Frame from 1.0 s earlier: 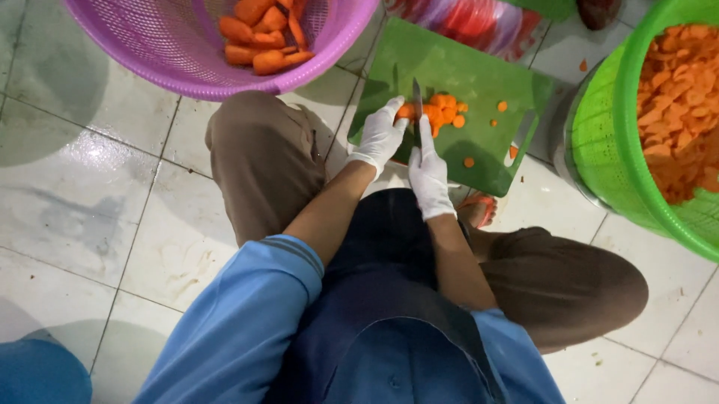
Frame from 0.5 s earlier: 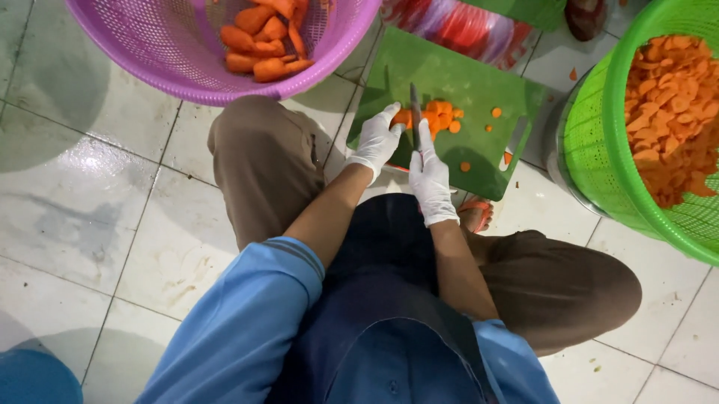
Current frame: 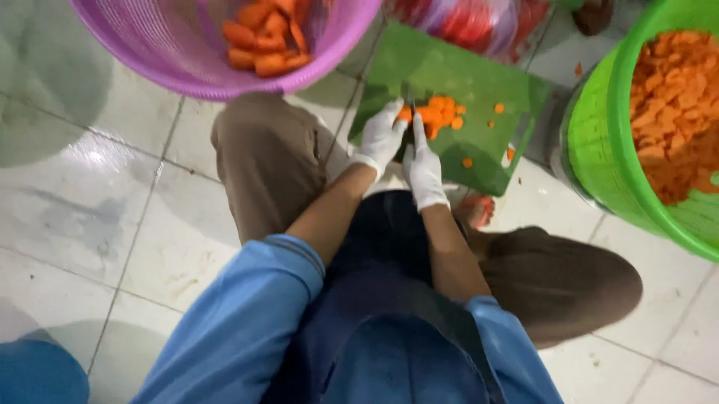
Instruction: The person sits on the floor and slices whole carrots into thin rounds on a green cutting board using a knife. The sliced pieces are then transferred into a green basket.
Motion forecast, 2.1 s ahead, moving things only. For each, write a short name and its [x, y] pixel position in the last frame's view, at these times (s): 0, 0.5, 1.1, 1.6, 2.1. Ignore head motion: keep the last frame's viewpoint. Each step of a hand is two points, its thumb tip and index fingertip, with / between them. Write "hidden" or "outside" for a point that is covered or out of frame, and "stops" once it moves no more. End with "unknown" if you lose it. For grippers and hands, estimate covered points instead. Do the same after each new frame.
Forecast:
right hand: [407, 147]/[415, 115] [409, 158]/[414, 132] [402, 151]/[411, 117] [403, 148]/[411, 127] [405, 163]/[417, 129]

